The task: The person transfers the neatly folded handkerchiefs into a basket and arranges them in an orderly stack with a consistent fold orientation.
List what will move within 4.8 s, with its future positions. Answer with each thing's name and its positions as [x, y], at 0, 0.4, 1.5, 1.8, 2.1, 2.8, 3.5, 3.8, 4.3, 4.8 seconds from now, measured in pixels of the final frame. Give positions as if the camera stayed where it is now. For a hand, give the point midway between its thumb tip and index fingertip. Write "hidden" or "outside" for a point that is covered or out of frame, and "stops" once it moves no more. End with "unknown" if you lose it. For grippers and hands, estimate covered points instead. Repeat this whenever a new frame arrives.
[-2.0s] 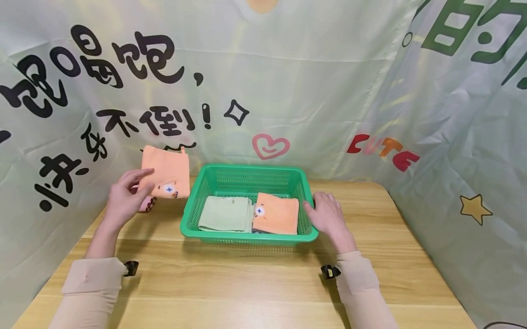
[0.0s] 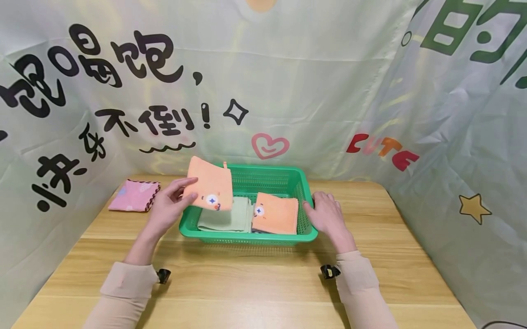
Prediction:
orange bear handkerchief: [209, 185] [217, 191] [229, 203] [229, 205] [227, 207] [225, 210] stops
left hand: [199, 187] [208, 192] [222, 205] [222, 207] [220, 211] [216, 218] [213, 206] [202, 194] [179, 185] [161, 184]

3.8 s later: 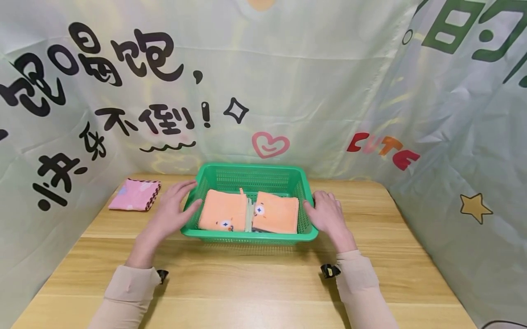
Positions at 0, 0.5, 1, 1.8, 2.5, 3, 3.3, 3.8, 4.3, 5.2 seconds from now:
left hand: [202, 193] [179, 184] [161, 183] [139, 185] [135, 188] [133, 195] [132, 198] [132, 200] [136, 201] [139, 195]

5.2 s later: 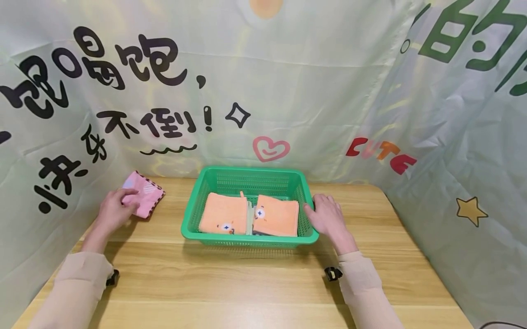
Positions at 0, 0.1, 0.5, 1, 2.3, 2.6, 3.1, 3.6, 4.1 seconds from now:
pink handkerchief with striped edge: [142, 195] [142, 195] [143, 193] [148, 189] [166, 175] [175, 175] [189, 177] [208, 179] [229, 183]
left hand: [139, 197] [140, 197] [142, 196] [145, 193] [164, 185] [172, 185] [186, 186] [206, 187] [226, 190]

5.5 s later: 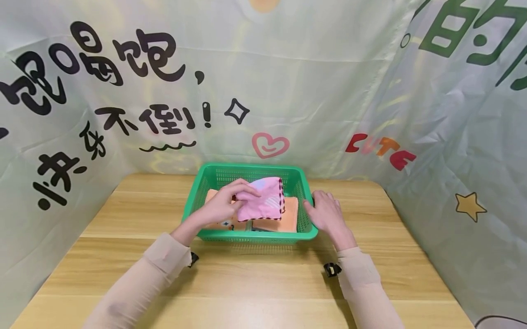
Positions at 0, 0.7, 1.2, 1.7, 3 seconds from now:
pink handkerchief with striped edge: [260, 198] [274, 211] stops
left hand: [256, 201] [271, 209] [275, 216] [275, 216] [261, 199]
right hand: [312, 203] [312, 203] [312, 203] [312, 203] [316, 187]

